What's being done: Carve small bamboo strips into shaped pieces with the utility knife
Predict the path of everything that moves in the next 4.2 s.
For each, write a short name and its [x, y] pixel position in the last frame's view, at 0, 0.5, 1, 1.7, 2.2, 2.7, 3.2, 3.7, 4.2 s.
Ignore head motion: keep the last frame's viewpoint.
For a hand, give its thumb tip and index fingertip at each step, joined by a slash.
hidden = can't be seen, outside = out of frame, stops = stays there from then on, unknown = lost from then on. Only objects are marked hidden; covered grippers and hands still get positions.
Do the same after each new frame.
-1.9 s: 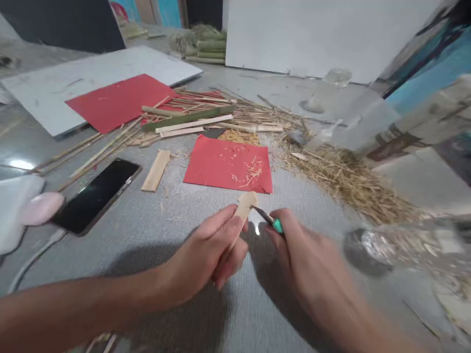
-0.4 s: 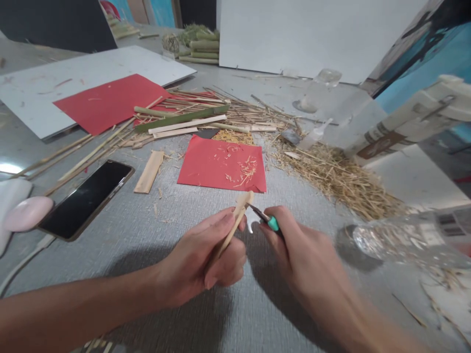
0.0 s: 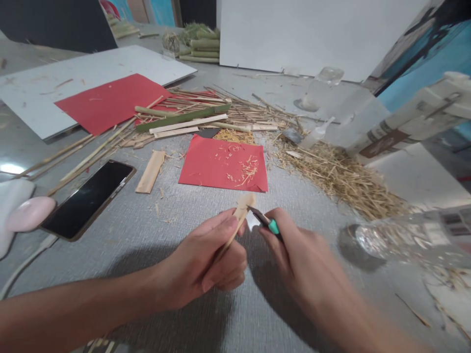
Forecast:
carved bamboo strip: [231, 235] [232, 233] [233, 236] [232, 226] [236, 236] [242, 212] [242, 205] stops
green and black utility knife: [275, 229] [283, 224] [280, 229] [273, 228] [276, 221] [282, 204] [269, 221] [272, 219] [280, 218]
left hand: [239, 217]/[246, 240] [236, 216]/[247, 236] [240, 216]/[247, 243] [234, 210]/[239, 236] [243, 228]/[237, 252] [248, 225]/[251, 220] [250, 225]/[243, 223] [249, 219]/[245, 217] [246, 220]/[244, 224]
right hand: [259, 230]/[268, 243] [264, 224]/[271, 238] [263, 230]/[271, 242] [265, 231]/[259, 226] [263, 226]/[262, 215] [271, 210]/[270, 201] [258, 226]/[255, 215] [263, 224]/[260, 214] [272, 223]/[266, 202]

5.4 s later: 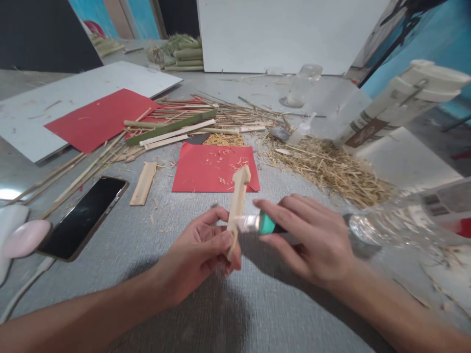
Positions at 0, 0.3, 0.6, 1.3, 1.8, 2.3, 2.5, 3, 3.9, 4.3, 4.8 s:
carved bamboo strip: [236, 210] [235, 211] [237, 212] [237, 213] [236, 213] [239, 213] [238, 211] [237, 210] [241, 230] [236, 216] [236, 219]
green and black utility knife: [271, 225] [270, 220] [269, 229] [269, 229] [269, 228] [272, 227] [271, 225] [272, 222] [282, 210] [270, 233] [276, 218]
left hand: [238, 233]/[231, 233] [237, 226]/[235, 229] [238, 231]/[232, 233] [239, 233]/[235, 232] [237, 230]/[231, 230] [238, 233]/[229, 233] [238, 231]/[232, 230] [236, 228]/[235, 233] [245, 242]/[240, 245] [241, 232]/[232, 238] [241, 240]/[234, 245]
right hand: [265, 224]/[256, 202] [262, 226]/[255, 205] [259, 239]/[252, 210] [260, 237]/[252, 210] [259, 237]/[252, 213] [261, 235]/[255, 209] [261, 233]/[257, 209] [262, 225]/[258, 203] [271, 219]/[265, 197] [258, 243]/[252, 216] [268, 226]/[260, 203]

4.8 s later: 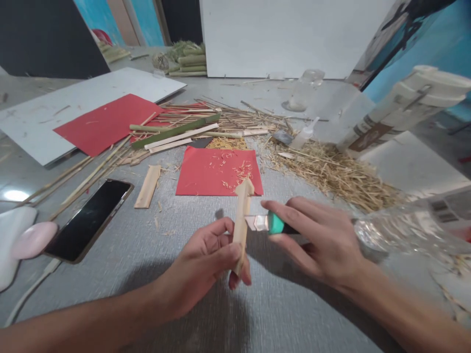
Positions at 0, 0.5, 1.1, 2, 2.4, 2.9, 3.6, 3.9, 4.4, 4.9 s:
carved bamboo strip: [241, 224] [242, 223] [242, 221] [244, 223] [247, 238] [244, 230] [244, 231] [242, 269] [239, 222] [244, 230]
green and black utility knife: [280, 224] [280, 226] [274, 241] [279, 232] [284, 233] [278, 240] [277, 249] [287, 211] [275, 237] [284, 214]
left hand: [246, 245]/[238, 250] [247, 245]/[241, 251] [244, 241]/[239, 244] [242, 243]/[241, 251] [245, 255]/[248, 263] [241, 256]/[247, 262] [236, 250]/[250, 263] [226, 298]/[238, 319] [236, 237]/[246, 247] [242, 247]/[244, 258]
right hand: [272, 231]/[264, 208] [272, 229]/[266, 206] [265, 254]/[253, 224] [270, 237]/[262, 212] [275, 240]/[263, 213] [273, 245]/[260, 217] [272, 266]/[256, 230] [283, 212]/[273, 194] [266, 247]/[254, 218] [275, 220]/[267, 199]

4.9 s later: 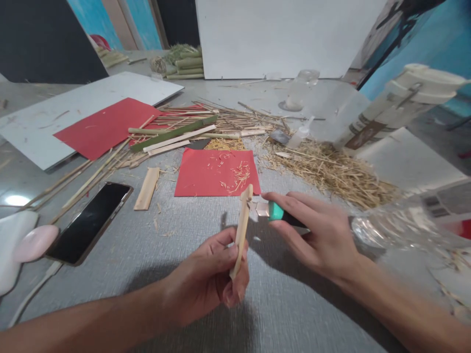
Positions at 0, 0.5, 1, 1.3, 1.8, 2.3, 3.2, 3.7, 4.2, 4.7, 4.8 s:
carved bamboo strip: [241, 229] [240, 224] [240, 225] [245, 236] [246, 237] [240, 220] [245, 226] [238, 224] [251, 226] [227, 231] [224, 237]
green and black utility knife: [280, 213] [272, 237] [270, 238] [286, 216] [284, 216] [291, 216] [280, 232] [284, 212] [302, 215] [286, 220] [279, 232]
left hand: [239, 246]/[242, 257] [238, 243]/[243, 251] [238, 242]/[246, 248] [242, 257]/[246, 268] [246, 253]/[248, 265] [238, 234]/[234, 249] [238, 236]/[237, 251] [240, 235]/[233, 243] [241, 239]/[231, 254] [246, 249]/[240, 224] [253, 254]/[251, 237]
right hand: [272, 219]/[264, 198] [263, 246]/[254, 219] [260, 251]/[251, 224] [280, 220]/[269, 200] [277, 221]/[267, 201] [287, 217]/[273, 215] [277, 225]/[275, 252] [278, 213]/[286, 234] [309, 208]/[286, 229] [257, 232]/[261, 228] [248, 252]/[256, 239]

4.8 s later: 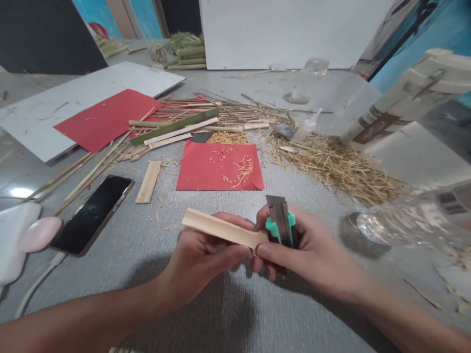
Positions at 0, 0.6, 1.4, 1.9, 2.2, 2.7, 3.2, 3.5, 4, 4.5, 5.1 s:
carved bamboo strip: [225, 231] [225, 221] [252, 197] [255, 196] [264, 205] [258, 200] [256, 203] [252, 203] stops
green and black utility knife: [282, 227] [280, 227] [280, 242] [280, 238] [281, 237] [280, 240] [278, 240] [277, 240] [273, 236] [279, 233] [279, 238]
left hand: [255, 249]/[253, 232] [248, 236]/[249, 236] [235, 225]/[234, 234] [236, 227]/[238, 232] [239, 230]/[234, 250] [237, 227]/[233, 244] [241, 233]/[235, 249] [242, 236]/[231, 254] [242, 235]/[232, 253] [242, 237]/[236, 254] [245, 239]/[240, 255]
right hand: [250, 247]/[258, 234] [251, 241]/[259, 236] [257, 255]/[277, 248] [261, 249]/[278, 247] [262, 245]/[283, 246] [261, 250]/[285, 250] [259, 246]/[284, 251] [256, 247]/[276, 251] [253, 244]/[262, 243] [261, 249]/[273, 234] [259, 248]/[276, 244]

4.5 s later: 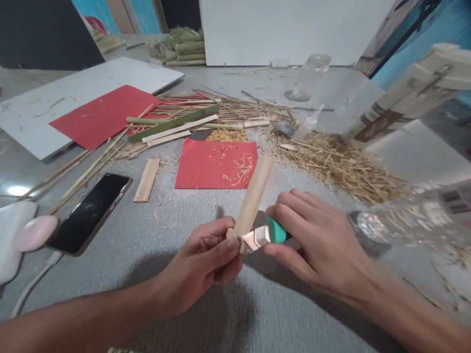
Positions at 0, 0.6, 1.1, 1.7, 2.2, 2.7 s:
carved bamboo strip: [252, 201] [252, 202] [248, 203] [262, 215] [256, 212] [258, 209]
green and black utility knife: [280, 231] [279, 237] [294, 218] [293, 221] [296, 207] [297, 206]
left hand: [242, 236]/[236, 253] [245, 238]/[240, 254] [241, 232]/[232, 249] [246, 233]/[236, 254] [245, 230]/[234, 255] [248, 231]/[248, 242]
right hand: [262, 248]/[273, 233] [260, 248]/[277, 242] [281, 226]/[283, 226] [284, 220]/[297, 234] [286, 203]/[298, 224] [290, 201]/[298, 224]

